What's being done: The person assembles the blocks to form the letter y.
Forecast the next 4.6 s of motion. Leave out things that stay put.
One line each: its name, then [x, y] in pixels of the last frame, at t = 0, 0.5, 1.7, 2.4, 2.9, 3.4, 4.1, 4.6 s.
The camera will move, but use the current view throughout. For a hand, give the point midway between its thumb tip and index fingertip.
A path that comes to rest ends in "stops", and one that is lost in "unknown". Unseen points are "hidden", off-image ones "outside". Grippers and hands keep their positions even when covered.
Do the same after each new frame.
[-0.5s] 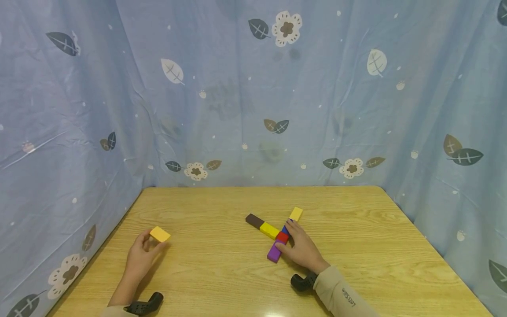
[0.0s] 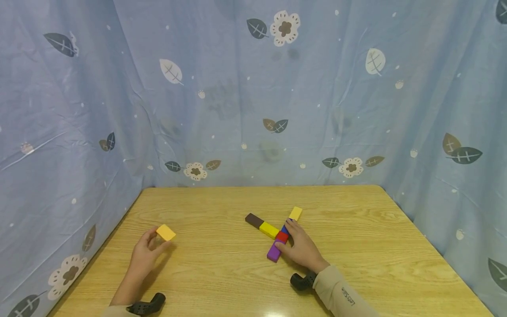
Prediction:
orange rectangular block: [166, 232] [179, 230] [213, 230] [230, 233] [241, 239] [252, 247] [261, 259] [265, 266]
left hand: [162, 235] [175, 232] [210, 230] [228, 233] [239, 238] [251, 244] [261, 256] [266, 263]

